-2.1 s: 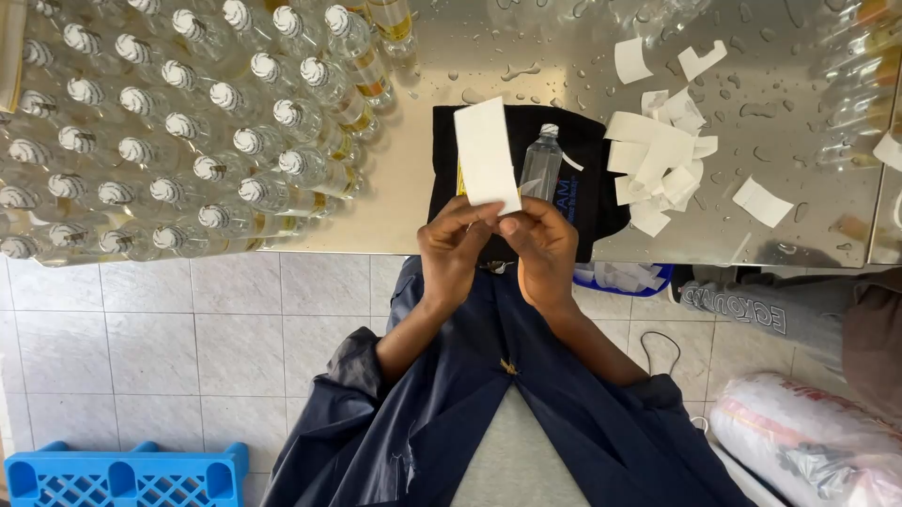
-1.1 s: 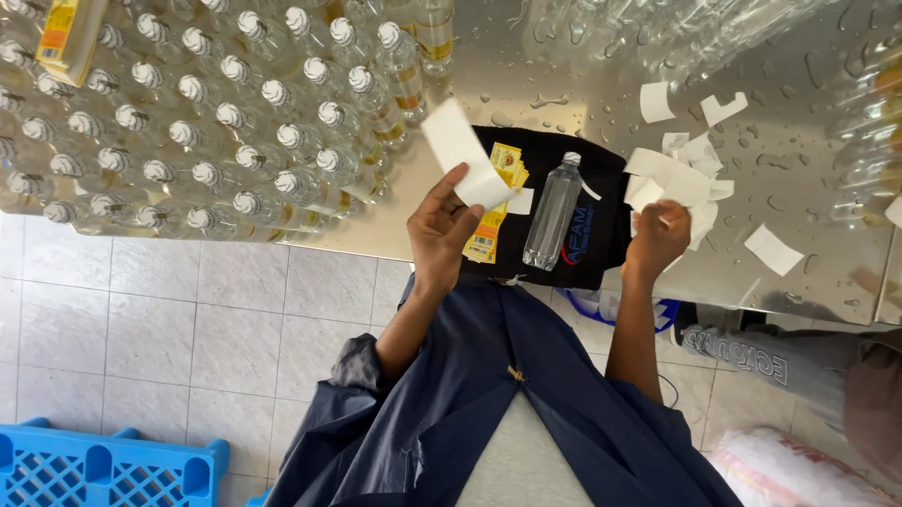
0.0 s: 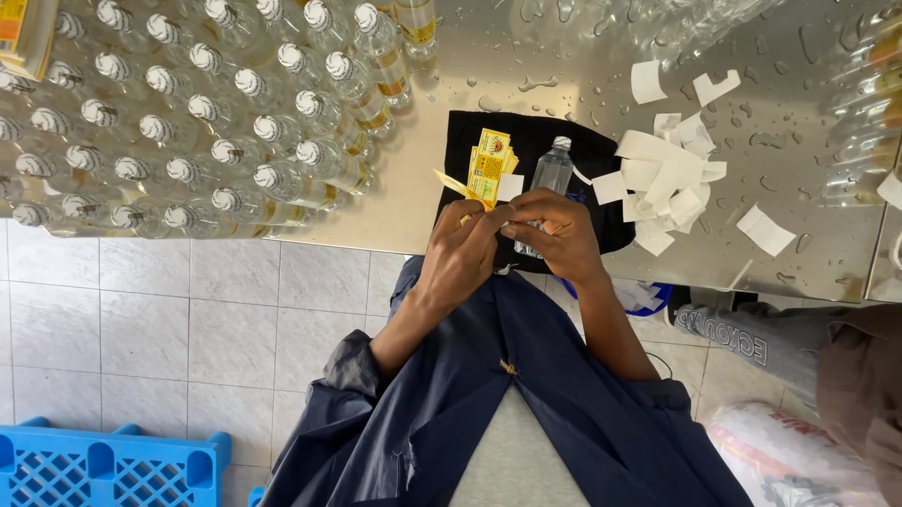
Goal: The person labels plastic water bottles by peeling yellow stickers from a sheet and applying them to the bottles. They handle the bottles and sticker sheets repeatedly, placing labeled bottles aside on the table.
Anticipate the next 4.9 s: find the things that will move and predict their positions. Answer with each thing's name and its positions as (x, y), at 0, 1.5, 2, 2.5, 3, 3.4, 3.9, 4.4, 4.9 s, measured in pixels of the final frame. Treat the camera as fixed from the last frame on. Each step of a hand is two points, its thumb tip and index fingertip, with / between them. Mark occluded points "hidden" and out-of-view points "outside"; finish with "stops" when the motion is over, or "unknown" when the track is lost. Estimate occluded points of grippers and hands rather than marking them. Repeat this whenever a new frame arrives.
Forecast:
yellow sticker label: (472, 201) (516, 223) (517, 204) (563, 213) (546, 229) (543, 229) (540, 231) (546, 234) (582, 244)
left hand: (484, 223)/(511, 208) (486, 219)/(514, 214) (490, 216)/(459, 172) (501, 204)/(497, 203) (506, 215)/(503, 221) (504, 215)/(499, 222) (501, 217)/(498, 222) (507, 220)/(499, 221) (545, 231)/(539, 230)
right hand: (502, 229)/(502, 213) (544, 225)/(537, 215) (584, 217)/(572, 216) (638, 219)/(641, 213) (597, 231)/(598, 231) (594, 235)/(595, 234) (592, 236)/(593, 235) (598, 237)/(599, 236) (628, 247)/(630, 246)

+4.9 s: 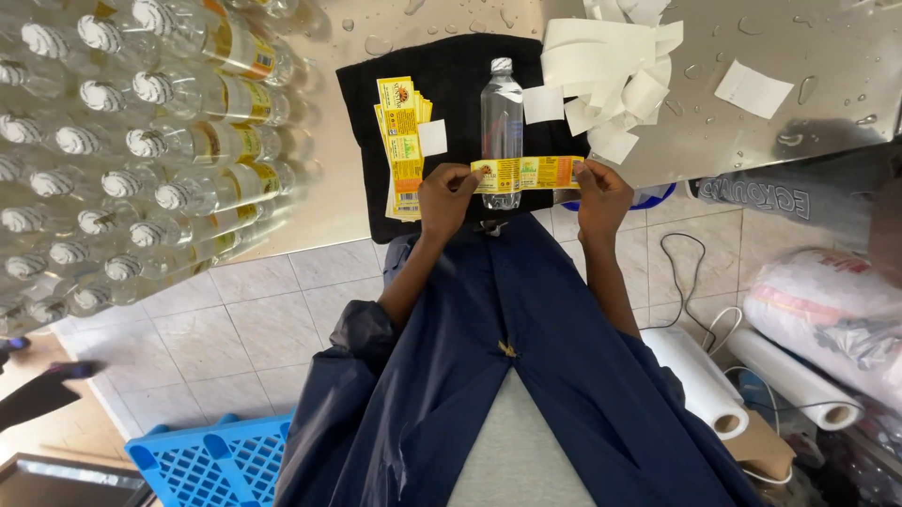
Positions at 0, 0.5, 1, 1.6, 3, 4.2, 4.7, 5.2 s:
clear plastic water bottle: (502, 135) (503, 128) (471, 132) (496, 157) (431, 166) outside outside outside
yellow sticker label: (521, 173) (542, 178) (474, 161) (438, 198) (427, 215) (232, 36) outside outside
left hand: (478, 170)/(474, 170) (538, 207)/(504, 161) (476, 172)/(445, 137) (429, 220)/(464, 188) (452, 218)/(442, 173) (357, 246)/(343, 209) (362, 214)/(361, 187) (391, 186)/(368, 153)
right hand: (572, 163)/(577, 160) (577, 175)/(586, 168) (599, 143)/(598, 144) (543, 79)/(503, 72) (395, 108)/(416, 98) (226, 13)/outside outside unknown

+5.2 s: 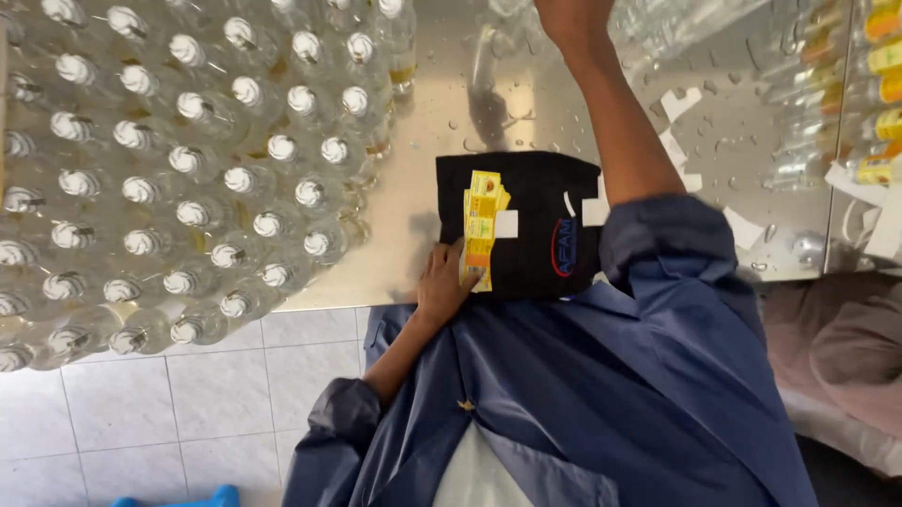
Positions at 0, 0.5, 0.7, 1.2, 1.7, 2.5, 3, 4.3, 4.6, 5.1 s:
clear plastic water bottle: hidden (550, 251) (532, 244) (548, 247) stops
yellow sticker label: hidden (474, 244) (449, 230) (512, 271) (581, 316) (531, 310) (523, 325) (502, 327) (505, 333) (501, 363)
white backing paper strip: hidden hidden hidden hidden (582, 317) (532, 314) (527, 326) (503, 328) (506, 334) (501, 362)
left hand: (479, 278)/(461, 246) (467, 262)/(453, 262) (459, 257)/(449, 261) (521, 293)/(510, 278) (560, 335)/(561, 319) (496, 337)/(509, 317) (498, 358)/(502, 346) (492, 370)/(492, 356) (489, 366)/(493, 359) (507, 373)/(508, 364)

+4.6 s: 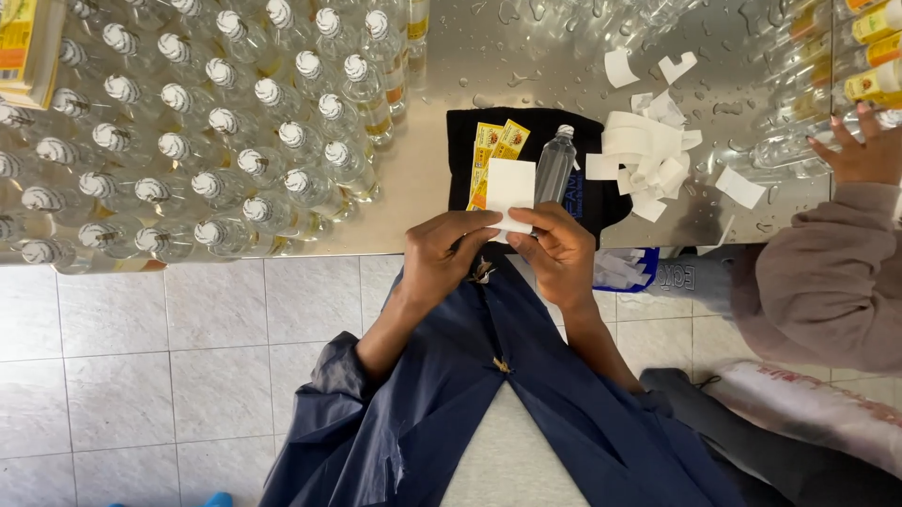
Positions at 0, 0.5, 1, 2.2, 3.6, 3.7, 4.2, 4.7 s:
yellow sticker label: (509, 199) (506, 226) (504, 230) (569, 248) (486, 234) (489, 230) (515, 223) (518, 223)
white backing paper strip: (510, 194) (506, 220) (506, 223) hidden (488, 240) (491, 236) (518, 223) (520, 226)
left hand: (494, 225)/(498, 213) (511, 228)/(512, 214) (510, 233)/(511, 224) (558, 239)/(569, 239) (496, 234)/(490, 224) (499, 232)/(494, 223) (522, 228)/(517, 216) (527, 221)/(528, 211)
right hand: (509, 233)/(513, 210) (518, 230)/(515, 217) (515, 230)/(514, 223) (591, 257)/(592, 247) (514, 220)/(501, 226) (512, 220)/(500, 224) (527, 227)/(526, 211) (533, 222)/(530, 212)

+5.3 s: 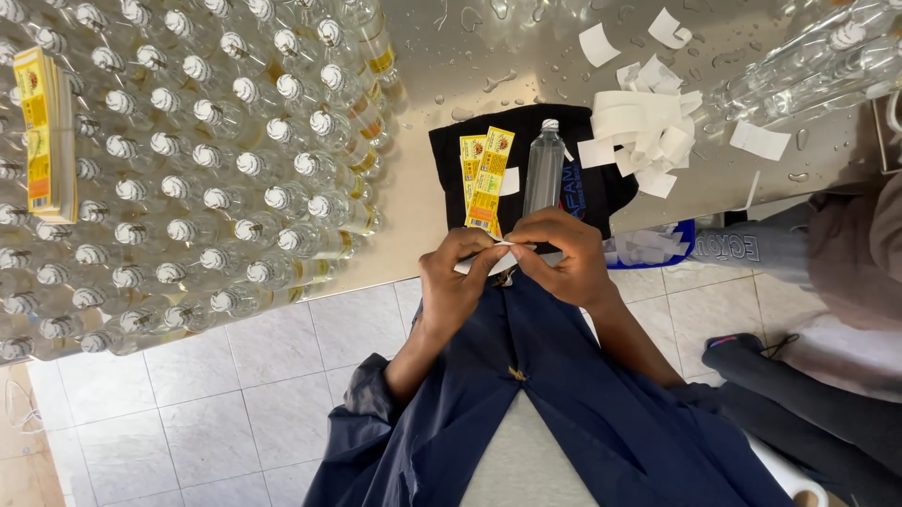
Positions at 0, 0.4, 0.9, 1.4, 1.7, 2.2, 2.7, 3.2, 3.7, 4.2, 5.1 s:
yellow sticker label: (495, 251) (510, 260) (510, 252) (506, 259) (510, 244) (484, 237) (485, 238) (479, 240) (483, 239) (484, 238) (500, 267)
white backing paper strip: (498, 255) (512, 261) (513, 248) (509, 259) (516, 235) (484, 225) (486, 230) (479, 232) (482, 230) (487, 229) (503, 257)
left hand: (505, 246)/(489, 241) (521, 254)/(516, 246) (511, 261)/(508, 256) (509, 257)/(511, 253) (496, 258)/(494, 254) (489, 254)/(476, 242) (495, 252)/(490, 239) (495, 249)/(488, 240) (502, 252)/(494, 240) (500, 250)/(499, 237) (503, 280)/(512, 264)
right hand: (513, 243)/(508, 236) (525, 247)/(513, 247) (529, 244)/(524, 248) (517, 254)/(508, 253) (538, 226)/(533, 233) (505, 251)/(507, 228) (505, 250)/(502, 234) (504, 247)/(496, 234) (516, 237)/(502, 241) (514, 239)/(507, 240) (612, 138)/(603, 136)

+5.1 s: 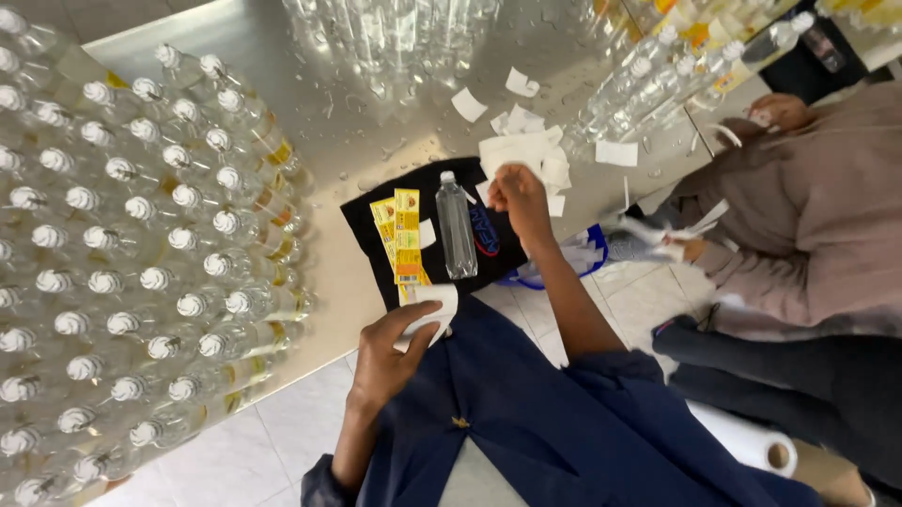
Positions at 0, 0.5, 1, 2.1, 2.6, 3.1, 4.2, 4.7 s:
yellow sticker label: (430, 310) (490, 277) (525, 253) (533, 262) (478, 270) (468, 270) (465, 260) (450, 250)
white backing paper strip: (433, 300) (463, 255) (512, 158) (504, 161) stops
left hand: (436, 321)/(440, 304) (485, 295)/(498, 283) (520, 274)/(534, 261) (560, 294)/(560, 277) (424, 271)/(409, 259) (463, 272)/(467, 265) (475, 252)/(467, 255) (474, 259)/(469, 256)
right hand: (498, 175)/(491, 175) (473, 236)/(466, 209) (524, 175)/(507, 182) (563, 239)/(529, 232) (505, 242)/(492, 245) (481, 234)/(472, 227) (476, 250)/(460, 253) (482, 242)/(469, 249)

